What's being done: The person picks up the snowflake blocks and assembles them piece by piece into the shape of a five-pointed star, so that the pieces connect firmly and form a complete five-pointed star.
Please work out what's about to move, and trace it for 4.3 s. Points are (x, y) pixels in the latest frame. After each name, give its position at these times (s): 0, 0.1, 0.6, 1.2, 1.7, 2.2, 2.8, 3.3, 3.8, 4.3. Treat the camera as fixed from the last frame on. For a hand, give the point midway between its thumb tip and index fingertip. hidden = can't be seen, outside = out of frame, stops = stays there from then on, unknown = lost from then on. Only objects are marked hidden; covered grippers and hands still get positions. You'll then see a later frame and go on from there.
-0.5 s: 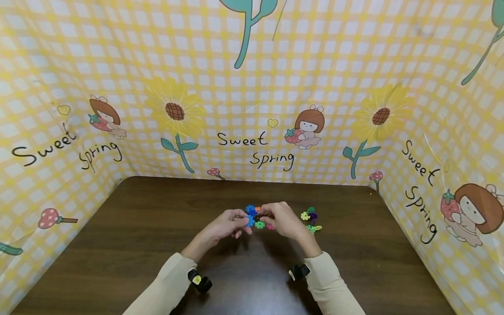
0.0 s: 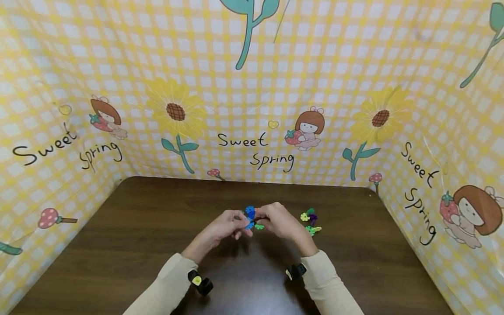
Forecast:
pink snowflake block: (270, 227) (270, 227) (270, 227) (270, 229) (268, 227) (261, 219) (260, 214) (263, 218) stops
right hand: (248, 220) (247, 218) (252, 217) (261, 228) (258, 226) (252, 220) (252, 217) (254, 219) (254, 220) (252, 223)

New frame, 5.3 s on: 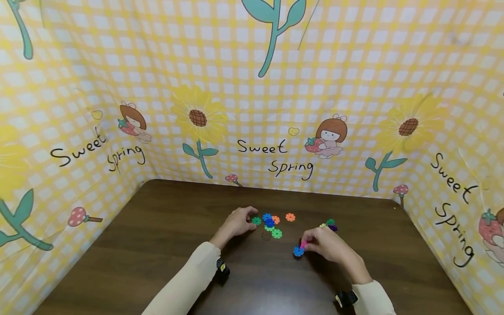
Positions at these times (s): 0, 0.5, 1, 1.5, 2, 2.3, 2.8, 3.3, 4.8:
light blue snowflake block: (298, 251) (317, 251) stops
pink snowflake block: (304, 245) (322, 246) hidden hidden hidden hidden hidden hidden hidden
emerald green snowflake block: (257, 220) (254, 225) (257, 241) (257, 240) (263, 235) (264, 234) (265, 232) (266, 231) (256, 231)
light green snowflake block: (277, 233) (277, 233) (277, 233) (275, 234) (276, 237) (273, 230) (272, 228) (272, 228) (260, 224)
left hand: (249, 218) (249, 224) (252, 236) (254, 233) (256, 233) (256, 232) (256, 229) (257, 228) (248, 230)
right hand: (294, 246) (312, 243) (282, 227) (266, 234) (266, 233) (266, 229) (265, 227) (265, 226) (254, 239)

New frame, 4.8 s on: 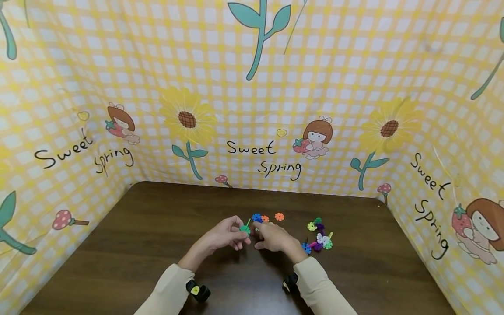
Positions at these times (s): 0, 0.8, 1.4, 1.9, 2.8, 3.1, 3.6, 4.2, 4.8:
dark brown snowflake block: hidden (265, 244) (260, 227) (260, 224) (261, 223) (252, 234) (250, 237) (248, 236) hidden
right hand: (244, 239) (256, 248) (252, 226) (252, 225) (254, 218) (262, 208) (250, 220) stops

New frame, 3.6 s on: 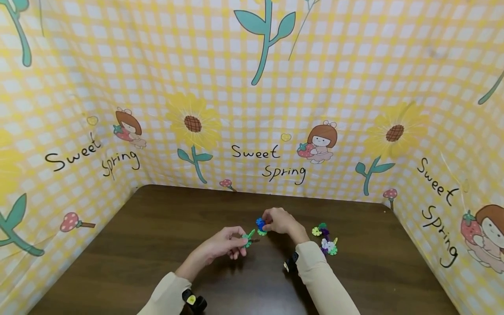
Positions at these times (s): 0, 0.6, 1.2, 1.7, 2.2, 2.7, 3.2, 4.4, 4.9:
light blue snowflake block: (310, 254) (310, 254) (310, 254) (310, 254) (310, 254) (310, 254) (310, 254) (304, 255) (285, 232)
emerald green snowflake block: (247, 241) (246, 239) (246, 233) (248, 229) (249, 226) (251, 227) (253, 233) (253, 231) (253, 229)
left hand: (240, 240) (238, 238) (240, 235) (241, 232) (242, 230) (244, 230) (259, 232) stops
right hand: (254, 223) (257, 222) (258, 221) (258, 223) (259, 223) (259, 221) (263, 224) (295, 251) (278, 232)

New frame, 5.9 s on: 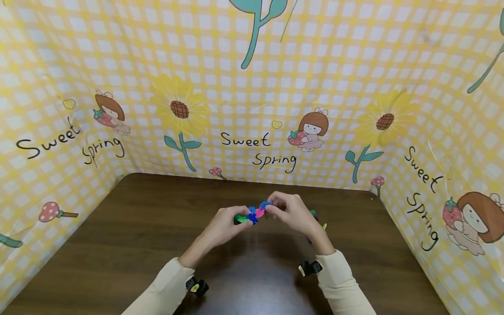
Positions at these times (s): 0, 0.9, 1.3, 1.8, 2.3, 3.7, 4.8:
light blue snowflake block: (265, 206) (260, 206) (249, 210) (239, 209) (237, 209) (239, 211) (241, 214)
pink snowflake block: (259, 213) (257, 214) (249, 216) (239, 218) hidden hidden hidden
emerald green snowflake block: (238, 219) (238, 222) (233, 231) (226, 242) (227, 239) (242, 239) (252, 242)
light green snowflake block: (243, 218) (243, 222) (238, 229) (232, 237) (233, 234) (245, 234) (254, 235)
dark blue snowflake block: (252, 216) (252, 219) (245, 231) (240, 229) (239, 227) (248, 227) (254, 227)
left hand: (244, 220) (245, 223) (247, 220) (238, 216) (235, 216) (240, 214) (242, 216)
right hand: (258, 207) (253, 209) (244, 208) (240, 213) (244, 221) (253, 213) (252, 214)

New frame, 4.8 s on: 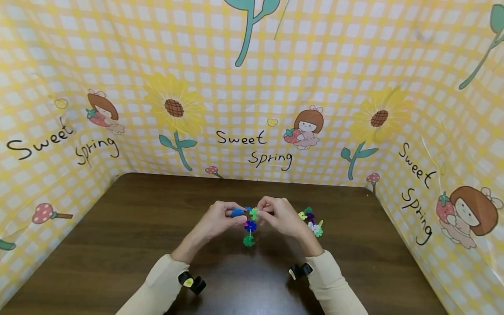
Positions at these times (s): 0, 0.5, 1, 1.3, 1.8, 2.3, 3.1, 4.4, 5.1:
light blue snowflake block: (237, 213) (234, 219) (235, 220) stops
emerald green snowflake block: (249, 241) (259, 242) (261, 243) (261, 244) (260, 245) (260, 247) stops
light green snowflake block: (250, 234) (255, 235) (257, 236) (257, 237) (256, 237) (256, 240) stops
white and purple snowflake block cluster: (313, 227) (313, 227) (313, 227) (313, 227) (309, 237) (294, 228) (270, 215) (250, 209) (257, 212)
left hand: (238, 215) (243, 219) (243, 220) (243, 221) (244, 221) (243, 223) (243, 224) (245, 220) (247, 220)
right hand: (248, 212) (243, 209) (270, 212) (291, 223) (299, 236) (287, 228) (256, 215) (242, 213) (247, 207)

